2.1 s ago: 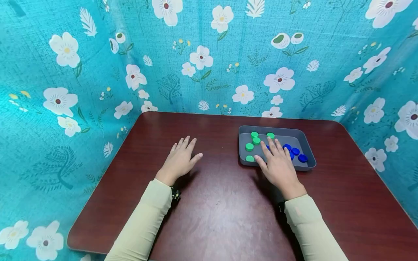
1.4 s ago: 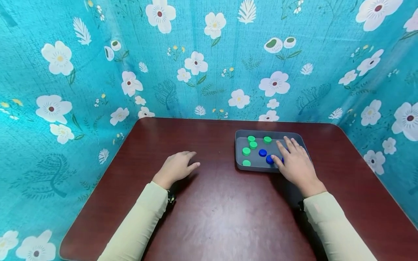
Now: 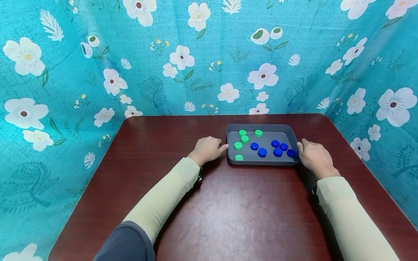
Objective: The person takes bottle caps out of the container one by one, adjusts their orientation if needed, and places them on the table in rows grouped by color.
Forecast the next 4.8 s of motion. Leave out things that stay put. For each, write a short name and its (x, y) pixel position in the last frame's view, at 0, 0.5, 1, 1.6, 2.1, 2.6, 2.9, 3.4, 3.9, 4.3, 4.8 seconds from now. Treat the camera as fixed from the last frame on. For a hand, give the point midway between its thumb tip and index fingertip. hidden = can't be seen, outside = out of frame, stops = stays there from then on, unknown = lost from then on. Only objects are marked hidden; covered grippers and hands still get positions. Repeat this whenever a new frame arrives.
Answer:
gray plastic tray: (263, 144) (263, 145) (262, 145) (254, 147) (243, 148) (234, 150) (230, 152) (226, 152) (223, 153) (222, 151) (221, 149)
blue bottle cap: (254, 146) (254, 146) (254, 146) (246, 149) (236, 151) (228, 152) (223, 154) (219, 154) (214, 151) stops
blue bottle cap: (262, 152) (262, 152) (262, 152) (253, 155) (243, 157) (234, 159) (231, 160) (226, 161) (221, 157) stops
left hand: (227, 148) (230, 148) (227, 148) (219, 149) (208, 150) (199, 153) (194, 155) (190, 156) (187, 158) (187, 156) (187, 154)
right hand: (304, 141) (304, 150) (304, 154) (298, 157) (286, 157) (277, 158) (272, 157) (268, 159) (264, 159) (262, 157) (261, 155)

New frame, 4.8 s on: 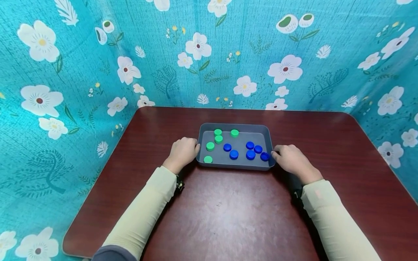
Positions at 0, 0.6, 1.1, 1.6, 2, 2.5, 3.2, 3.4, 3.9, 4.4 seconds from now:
left hand: (199, 148) (197, 147) (198, 140) (207, 125) stops
right hand: (277, 155) (278, 155) (278, 156) (278, 155) (278, 156) (275, 148) (256, 139) (250, 139) (237, 138) (229, 140)

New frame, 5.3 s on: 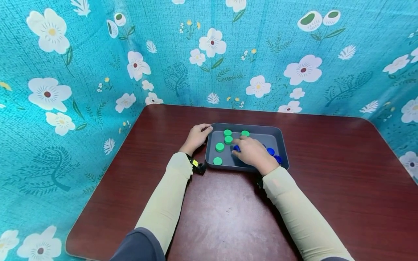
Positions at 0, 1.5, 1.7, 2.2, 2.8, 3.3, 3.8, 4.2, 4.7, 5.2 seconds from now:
blue bottle cap: (236, 149) (236, 149) (235, 148) (228, 150) (223, 156) (220, 159) (217, 163) (213, 167) (211, 170) (209, 174)
right hand: (235, 147) (236, 148) (235, 149) (229, 150) (225, 156) (223, 160) (219, 163) (215, 167) (213, 171) (210, 174)

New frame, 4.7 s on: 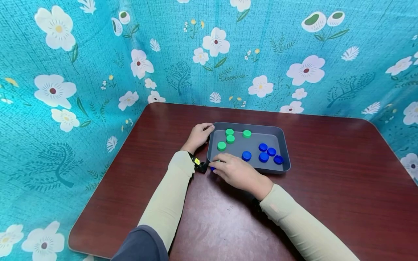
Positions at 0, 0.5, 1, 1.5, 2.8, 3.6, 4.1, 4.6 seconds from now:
blue bottle cap: (213, 169) (211, 172) (208, 176) (206, 179) stops
right hand: (215, 169) (212, 172) (210, 176) (209, 179) (209, 182) (208, 183) (209, 181) (213, 175)

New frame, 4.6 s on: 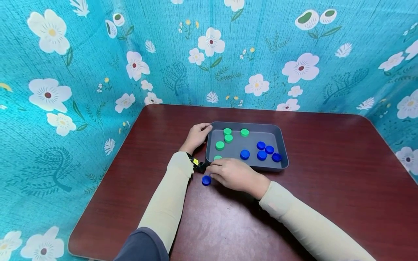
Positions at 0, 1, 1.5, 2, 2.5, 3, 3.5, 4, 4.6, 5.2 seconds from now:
right hand: (212, 174) (224, 165) (226, 163) (231, 156) (235, 154) (238, 153) (241, 152) (243, 153) stops

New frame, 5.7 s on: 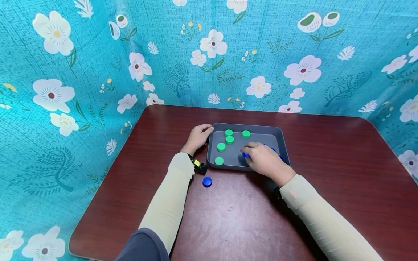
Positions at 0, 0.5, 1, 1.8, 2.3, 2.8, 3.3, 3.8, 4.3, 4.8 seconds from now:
blue bottle cap: (245, 154) (243, 155) (239, 158) (236, 161) (235, 162) (234, 164) (233, 166) (229, 168) (226, 171) (223, 174)
right hand: (247, 154) (243, 155) (240, 158) (237, 161) (236, 162) (234, 165) (232, 167) (229, 169) (226, 171) (223, 173)

